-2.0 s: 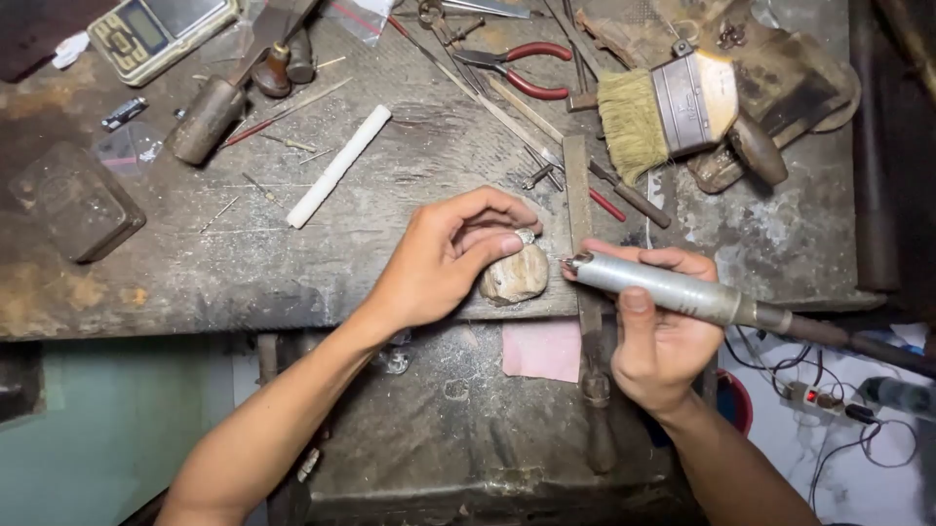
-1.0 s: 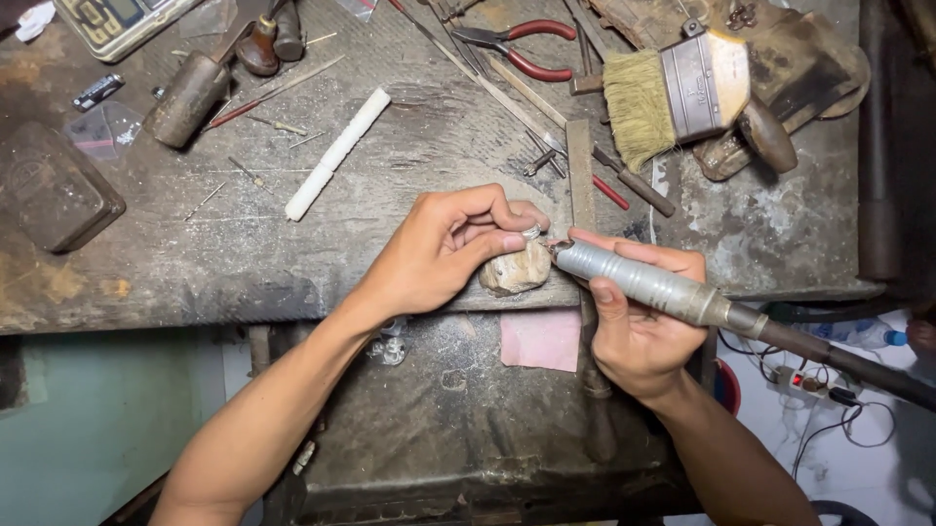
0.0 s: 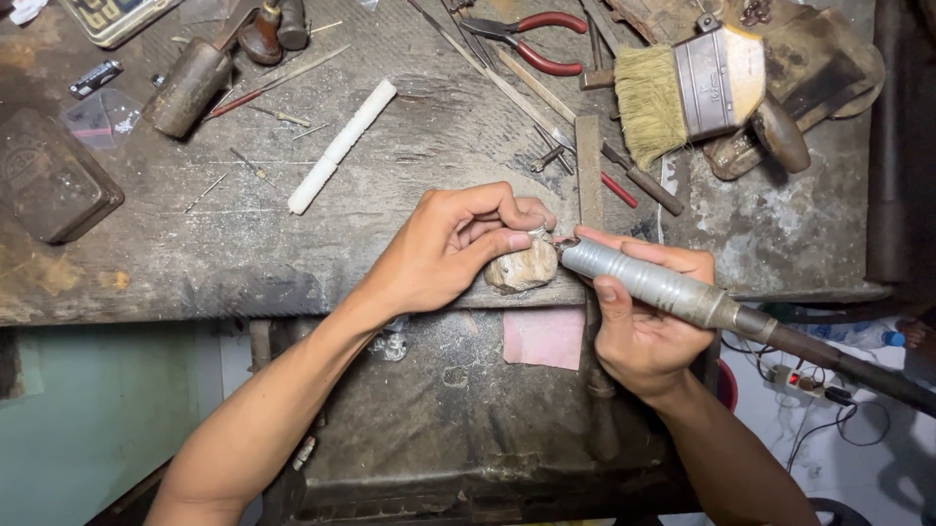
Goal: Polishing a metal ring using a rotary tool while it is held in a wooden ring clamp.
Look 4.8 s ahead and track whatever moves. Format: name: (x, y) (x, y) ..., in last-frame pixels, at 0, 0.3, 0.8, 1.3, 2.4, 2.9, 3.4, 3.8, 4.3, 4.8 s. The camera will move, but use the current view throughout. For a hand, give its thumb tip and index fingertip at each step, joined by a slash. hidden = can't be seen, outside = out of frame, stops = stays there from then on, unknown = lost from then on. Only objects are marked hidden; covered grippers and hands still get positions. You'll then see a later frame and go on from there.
left hand: (525, 239)/(527, 236) (525, 239)/(523, 239) (529, 240)/(524, 243) (531, 240)/(524, 243) (531, 241)/(521, 244) (524, 237)/(517, 240) (527, 240)/(520, 243) (527, 241)/(520, 244) (524, 239)/(517, 244) (524, 231)/(505, 237)
right hand: (594, 276)/(626, 254) (594, 274)/(627, 252) (584, 273)/(623, 249) (577, 270)/(615, 249) (582, 266)/(616, 248) (581, 276)/(616, 254) (576, 267)/(611, 247) (568, 264)/(607, 244) (574, 271)/(612, 242) (587, 268)/(618, 244)

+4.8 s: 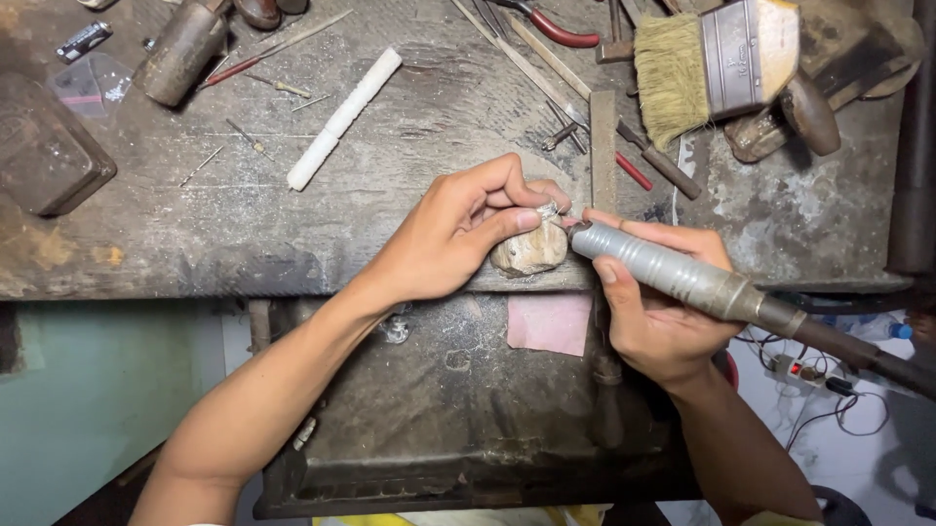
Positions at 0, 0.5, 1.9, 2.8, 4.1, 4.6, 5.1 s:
silver rotary tool handpiece: (682, 278) (683, 276) (678, 267) (676, 267) (707, 289) (695, 288) (691, 292)
left hand: (536, 213)/(515, 219) (540, 208)/(515, 215) (539, 225)/(530, 234) (540, 225)/(527, 231) (536, 224)/(531, 188) (535, 225)/(521, 183) (533, 229)/(515, 184)
right hand: (600, 253)/(634, 228) (604, 252)/(638, 228) (592, 248)/(626, 225) (590, 248)/(623, 225) (625, 263)/(654, 237) (619, 265)/(646, 237) (617, 266)/(644, 242)

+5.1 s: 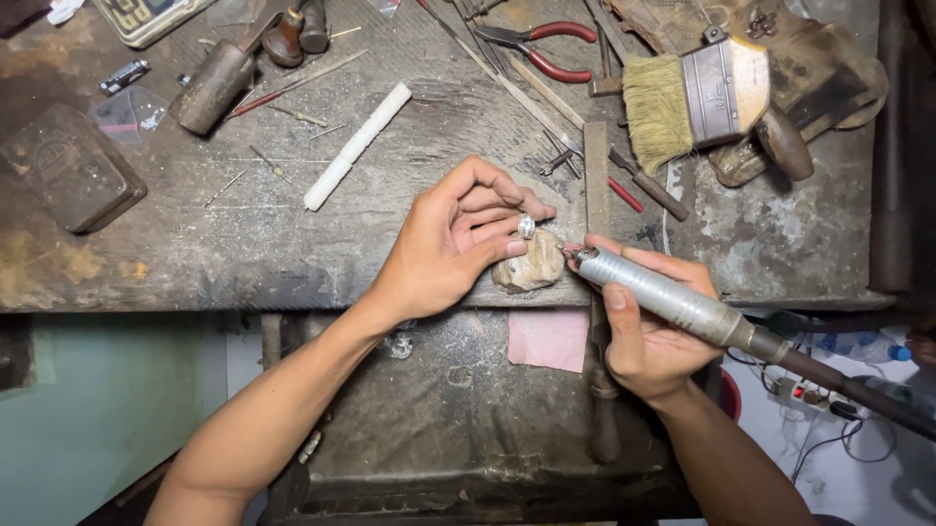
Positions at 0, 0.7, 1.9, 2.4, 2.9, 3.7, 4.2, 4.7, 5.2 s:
silver rotary tool handpiece: (677, 304) (680, 318) (698, 319) (677, 317) (657, 339) (711, 295) (672, 296) stops
silver metal ring: (526, 226) (524, 228) (471, 246) (471, 246) (471, 246) (483, 241) (548, 231) stops
white wax stick: (358, 146) (358, 146) (358, 146) (370, 146) (524, 277) (360, 128) stops
left hand: (531, 246)/(514, 204) (526, 245)/(517, 215) (466, 264)/(448, 247) (372, 160)/(349, 158) (512, 299)/(519, 286) (485, 253)/(495, 211) (538, 236)/(557, 214) (538, 237)/(544, 229) (537, 238)/(538, 236)
right hand: (608, 280)/(633, 258) (613, 299)/(577, 276) (639, 303)/(640, 258) (617, 303)/(633, 270) (599, 335)/(608, 291) (670, 296)/(688, 265) (611, 276)/(633, 254) (604, 282)/(634, 268) (607, 277)/(639, 263)

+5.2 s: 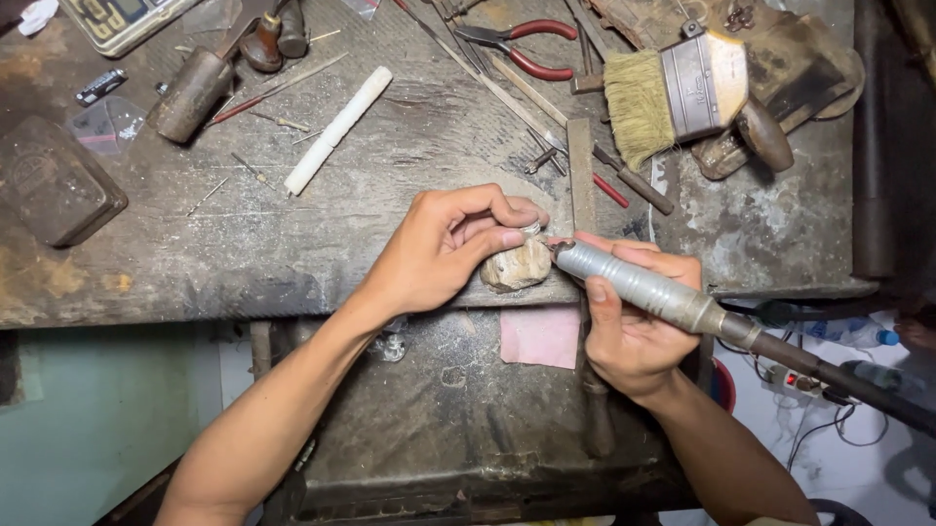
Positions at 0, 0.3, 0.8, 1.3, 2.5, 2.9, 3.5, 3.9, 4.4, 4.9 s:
silver rotary tool handpiece: (652, 292) (653, 289) (651, 289) (651, 289) (646, 297) (644, 297) (658, 288) (651, 296) (648, 295) (637, 303)
right hand: (593, 273)/(624, 258) (593, 270)/(623, 255) (590, 269)/(621, 251) (588, 271)/(621, 257) (575, 274)/(610, 254) (572, 274)/(613, 252) (586, 266)/(619, 246) (580, 273)/(613, 253) (574, 273)/(610, 253) (557, 280)/(596, 254)

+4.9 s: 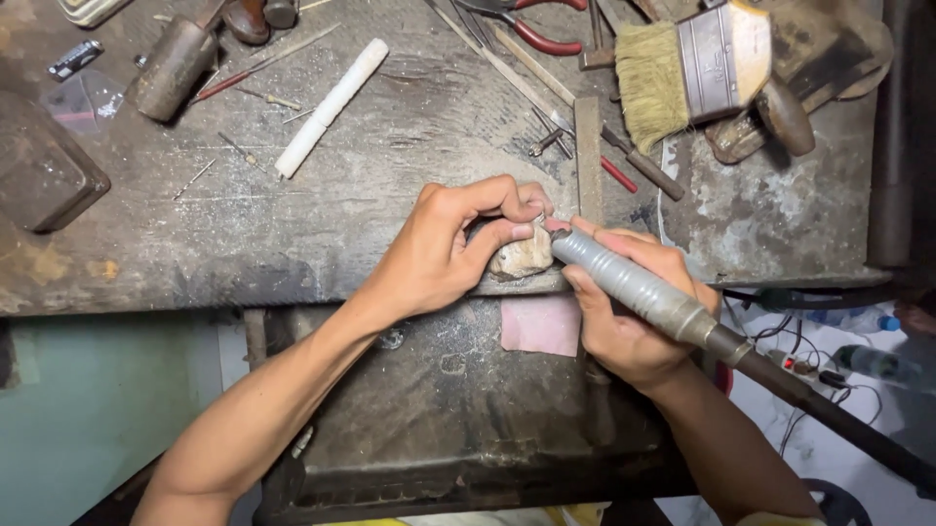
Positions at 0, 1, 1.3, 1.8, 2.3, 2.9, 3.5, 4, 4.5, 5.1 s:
silver rotary tool handpiece: (648, 294) (655, 283) (645, 276) (645, 278) (644, 278) (651, 285) (680, 306) (675, 304) (674, 292) (677, 277)
silver metal ring: (538, 219) (537, 218) (539, 219) (539, 219) (539, 219) (540, 219) (536, 213) (528, 209) (524, 207) (514, 201)
left hand: (531, 224)/(522, 230) (530, 224)/(523, 230) (532, 227)/(525, 233) (531, 224)/(520, 230) (531, 227)/(520, 230) (532, 227)/(525, 230) (528, 216)/(562, 194) (521, 220)/(545, 193) (521, 222)/(536, 192) (518, 222)/(516, 176)
right hand: (564, 268)/(605, 241) (569, 256)/(610, 235) (567, 253)/(601, 227) (569, 254)/(605, 228) (562, 257)/(597, 231) (570, 262)/(609, 235) (604, 280)/(636, 240) (603, 284)/(636, 251) (605, 276)/(630, 246) (610, 267)/(633, 234)

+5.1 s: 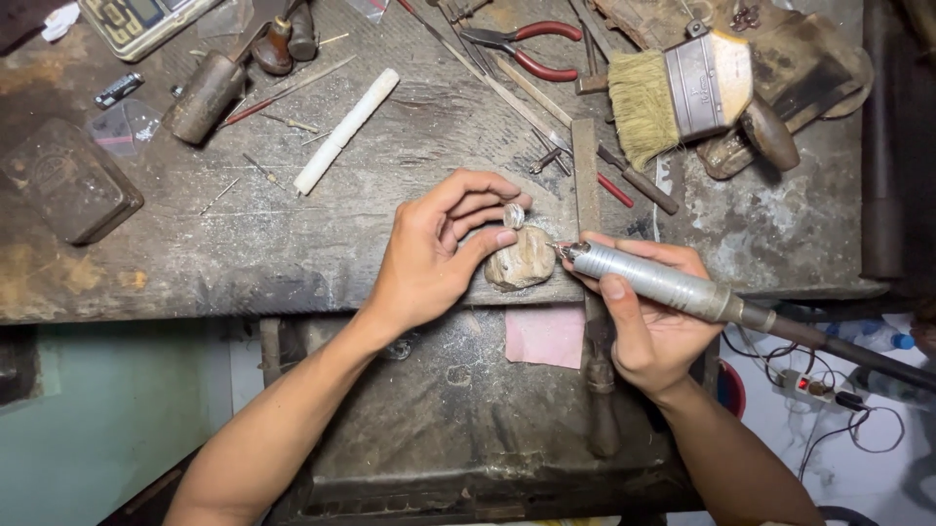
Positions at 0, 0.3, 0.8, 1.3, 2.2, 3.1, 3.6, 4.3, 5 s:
silver rotary tool handpiece: (667, 286) (673, 285) (663, 312) (671, 308) (660, 304) (654, 313) (694, 279) stops
silver metal ring: (513, 216) (507, 216) (496, 215) (485, 215) (485, 215) (485, 215) (485, 215) (530, 220) (526, 224)
white wax stick: (347, 131) (347, 131) (347, 131) (347, 131) (340, 130) (510, 269) (377, 168) (356, 139) (356, 139)
left hand: (516, 235)/(514, 193) (488, 220)/(506, 191) (545, 286)/(549, 279) (488, 352)/(496, 358) (337, 147)/(325, 118) (500, 287)/(514, 259) (441, 212)/(446, 182) (530, 228)/(525, 210) (526, 239)/(525, 226)
right hand: (604, 278)/(625, 247) (613, 279)/(629, 248) (608, 316)/(622, 275) (616, 308)/(629, 273) (602, 303)/(608, 269) (598, 313)/(606, 282) (651, 280)/(667, 248) (668, 277)/(675, 251) (660, 271)/(670, 248)

